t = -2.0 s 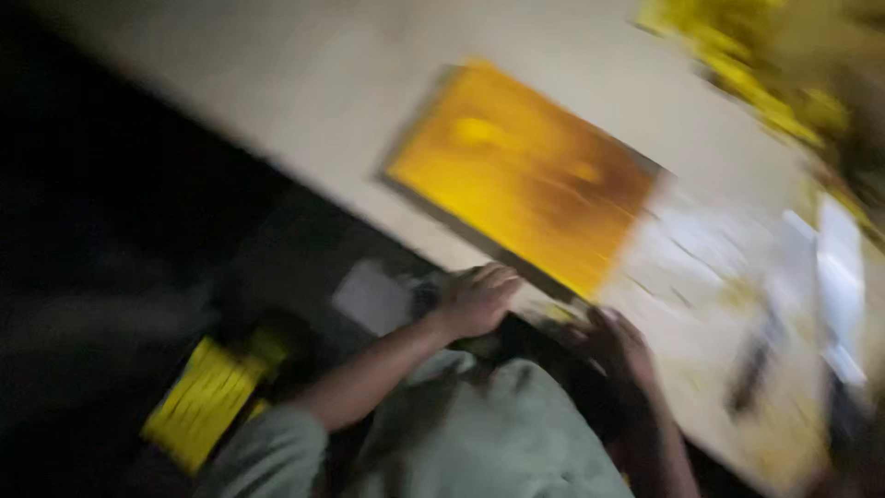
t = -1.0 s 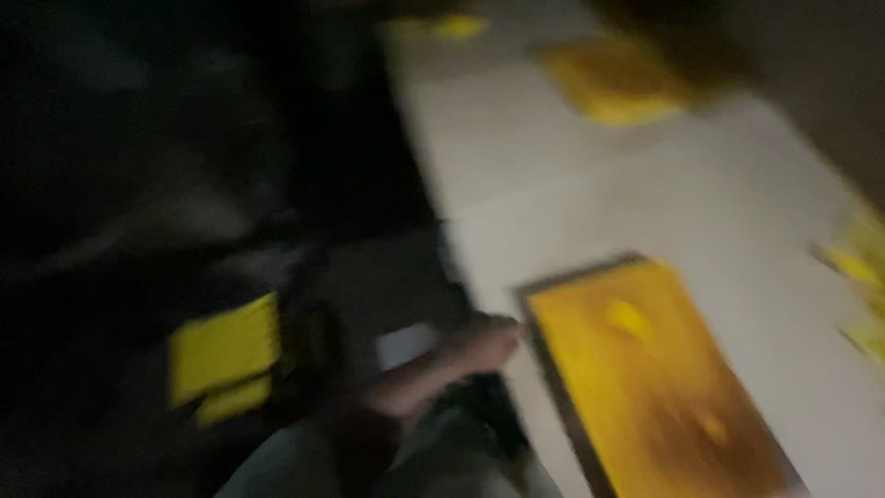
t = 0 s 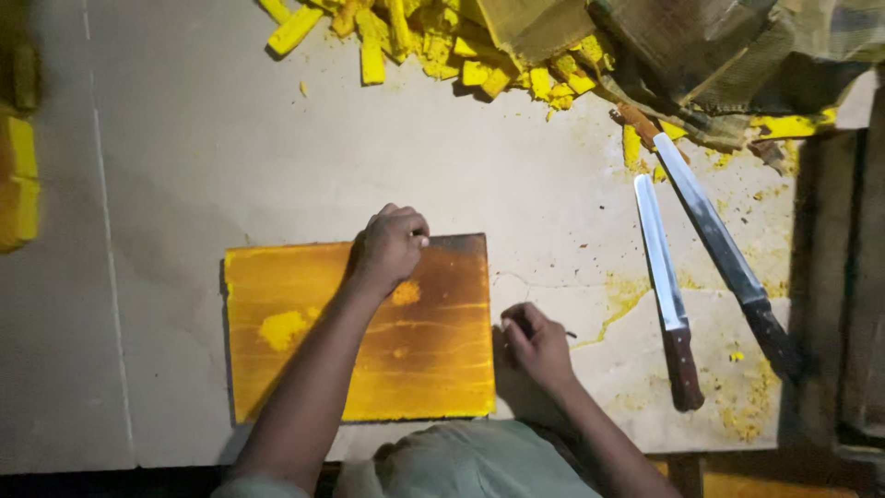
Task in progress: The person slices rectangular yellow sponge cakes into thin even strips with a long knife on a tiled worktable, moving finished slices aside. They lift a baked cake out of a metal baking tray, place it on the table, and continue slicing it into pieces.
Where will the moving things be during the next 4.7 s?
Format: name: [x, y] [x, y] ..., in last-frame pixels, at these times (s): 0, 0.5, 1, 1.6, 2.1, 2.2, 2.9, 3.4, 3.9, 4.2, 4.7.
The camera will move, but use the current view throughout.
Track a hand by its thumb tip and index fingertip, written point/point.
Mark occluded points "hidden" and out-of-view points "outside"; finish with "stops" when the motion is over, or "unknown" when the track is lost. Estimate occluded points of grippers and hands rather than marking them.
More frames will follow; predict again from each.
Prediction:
large rectangular sponge cake: [359, 329] [359, 329] [359, 329] [380, 312] [360, 231] [323, 238] [333, 228] [333, 228] [353, 241] [358, 337] [355, 348]
brown baking paper scrap: [455, 243] [471, 250] [615, 165] stops
left hand: [424, 237]/[422, 238] [494, 228]/[493, 222] [537, 262]/[559, 201] [215, 371]/[256, 336] [324, 367]/[327, 308] [246, 307]/[246, 265] [556, 335]/[540, 290] [374, 314]/[368, 287] [302, 185]/[289, 155] [311, 283]/[291, 239] outside
right hand: [508, 322]/[508, 320] [497, 331]/[496, 328] [513, 222]/[519, 182] [536, 314]/[545, 327] [534, 291]/[497, 281] [483, 321]/[478, 302] [552, 442]/[545, 419] [433, 363]/[429, 349] [426, 161]/[440, 135] [434, 263]/[446, 235] [623, 320]/[652, 296]

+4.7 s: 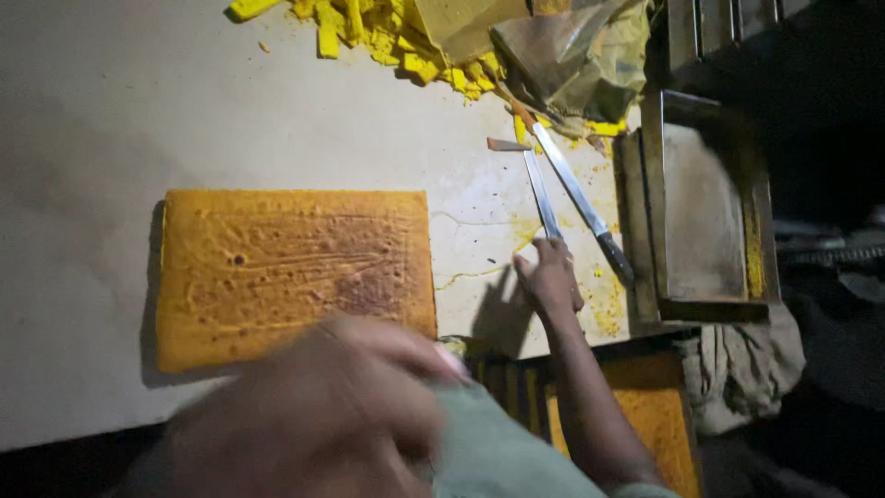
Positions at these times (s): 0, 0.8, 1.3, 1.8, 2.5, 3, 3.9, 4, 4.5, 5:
long knife with brown wooden handle: [550, 228] [501, 289] [328, 235] [323, 231] [319, 206] [338, 358] [261, 219] [262, 218] [261, 202] [273, 375]
left hand: [434, 479]/[429, 450] [311, 370]/[298, 313] [250, 365]/[238, 307] [256, 369]/[256, 297] [294, 352]/[294, 291] [302, 342]/[297, 282] [207, 374]/[196, 323] [205, 372]/[193, 324] [219, 358]/[206, 302] [227, 357]/[196, 284]
right hand: [518, 261]/[535, 242] [487, 331]/[502, 314] [329, 277]/[340, 268] [328, 276]/[337, 265] [301, 241]/[327, 228] [346, 410]/[358, 375] [271, 263]/[284, 251] [270, 261]/[282, 266] [243, 246]/[272, 226] [281, 414]/[296, 380]

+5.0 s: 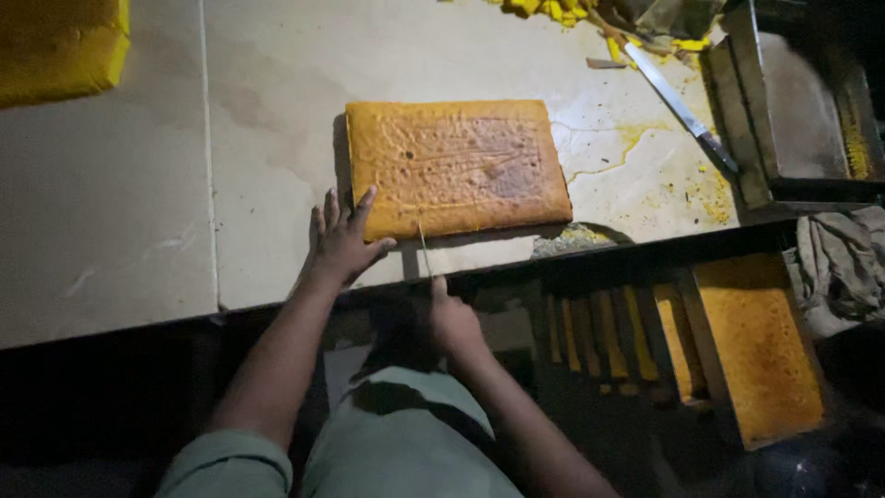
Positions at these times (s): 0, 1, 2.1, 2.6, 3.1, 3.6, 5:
large rectangular sponge cake: [456, 166] [456, 166] [456, 166] [458, 173] [605, 148] [633, 153] [633, 153]
long knife with brown wooden handle: [429, 266] [501, 153] [526, 257] [564, 273] [611, 244] [544, 171] [497, 264]
narrow sponge cake block: hidden hidden [384, 171] [383, 176] [537, 137] [467, 175] [414, 237]
left hand: [399, 242]/[374, 180] [434, 260]/[423, 195] [502, 230]/[502, 180] [380, 199]/[366, 153] [542, 146]/[554, 89] [417, 172]/[402, 137] [480, 231]/[471, 196]
right hand: [435, 303]/[441, 277] [509, 199]/[514, 182] [537, 301]/[539, 281] [541, 325]/[563, 303] [570, 285]/[585, 280] [536, 233]/[538, 209] [515, 319]/[513, 291]

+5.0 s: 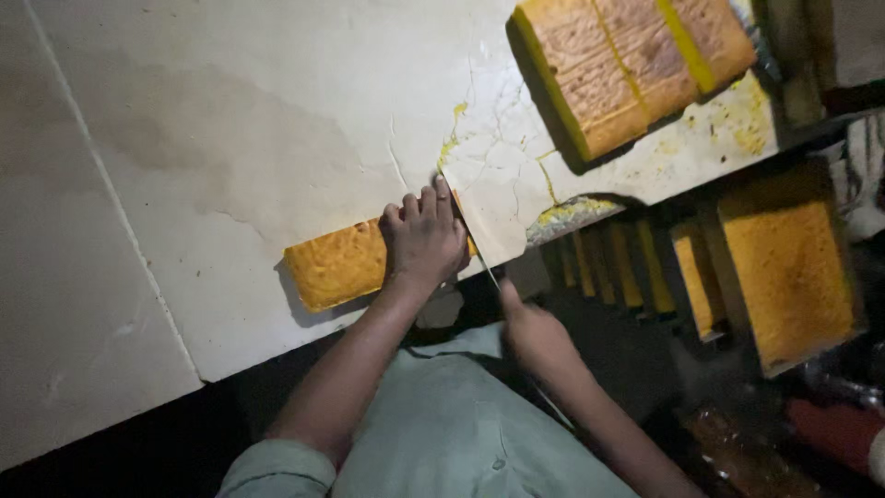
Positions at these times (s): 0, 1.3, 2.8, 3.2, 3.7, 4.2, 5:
long knife with brown wooden handle: [481, 255] [448, 208] [414, 219] [436, 282] [446, 280] outside [491, 235]
narrow sponge cake block: [379, 253] [358, 193] [356, 187] [360, 185] [248, 69] [234, 55] [397, 257]
thin yellow cake trimming: hidden hidden [390, 153] [405, 168] [405, 168] outside hidden
left hand: [455, 220]/[436, 181] [372, 130]/[347, 87] [393, 236]/[380, 191] [393, 229]/[381, 187] [275, 169]/[268, 141] [297, 85]/outside [428, 286]/[426, 207]
right hand: [508, 317]/[504, 281] [468, 293]/[476, 256] [436, 284]/[435, 249] [461, 342]/[460, 302] [486, 327]/[499, 298] [547, 68]/[549, 69] [521, 308]/[521, 279]

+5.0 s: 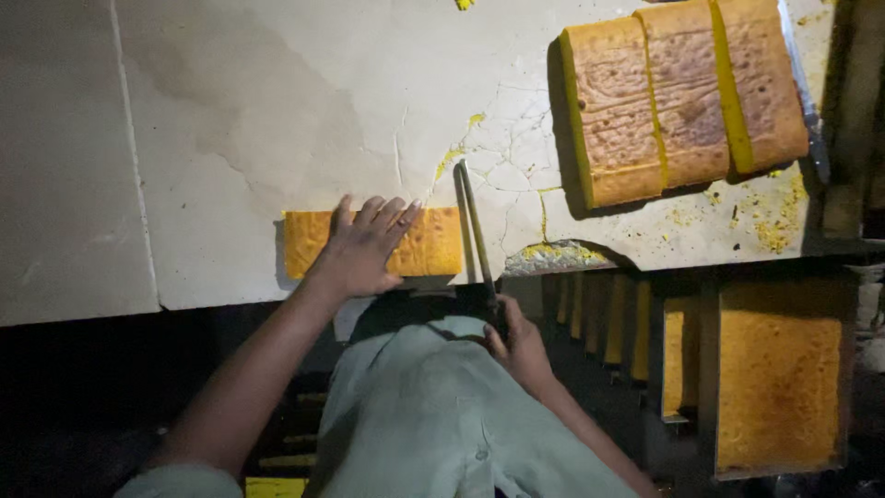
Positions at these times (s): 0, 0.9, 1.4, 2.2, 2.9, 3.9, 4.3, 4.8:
long knife with brown wooden handle: [480, 249] [472, 263] [467, 274] [474, 297] [466, 292] [439, 190] [453, 282] [435, 285]
narrow sponge cake block: [373, 243] [379, 245] [380, 241] [383, 241] stops
left hand: [399, 280]/[418, 204] [458, 237]/[447, 194] [451, 232]/[441, 186] [446, 233]/[435, 199] [440, 233]/[428, 190] [426, 221]/[415, 180] [427, 234]/[413, 189] [420, 230]/[407, 186]
right hand: [487, 329]/[495, 301] [486, 344]/[491, 313] [473, 337]/[486, 324] [479, 382]/[485, 337] [470, 381]/[484, 328] [432, 285]/[461, 252] [461, 368]/[468, 320] [423, 379]/[450, 309]

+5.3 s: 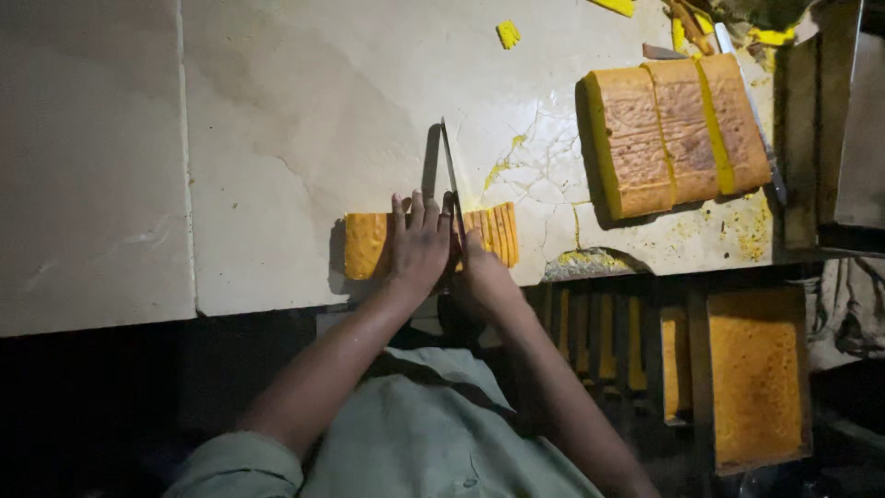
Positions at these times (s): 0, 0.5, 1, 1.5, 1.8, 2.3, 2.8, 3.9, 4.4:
long knife with brown wooden handle: [458, 201] [461, 240] [474, 297] [458, 258] [451, 254] [469, 303] [435, 224] [434, 234] [446, 302]
left hand: [448, 230]/[443, 196] [453, 239]/[441, 203] [449, 241]/[439, 206] [442, 240]/[432, 201] [442, 239]/[430, 203] [439, 241]/[427, 203] [429, 240]/[418, 201] [424, 238]/[410, 197] [419, 240]/[406, 200]
right hand: [452, 279]/[472, 248] [467, 311]/[476, 277] [488, 380]/[495, 356] [470, 338]/[477, 286] [460, 333]/[474, 293] [484, 341]/[484, 379] [439, 294]/[453, 280] [439, 318]/[450, 281] [459, 333]/[457, 362]

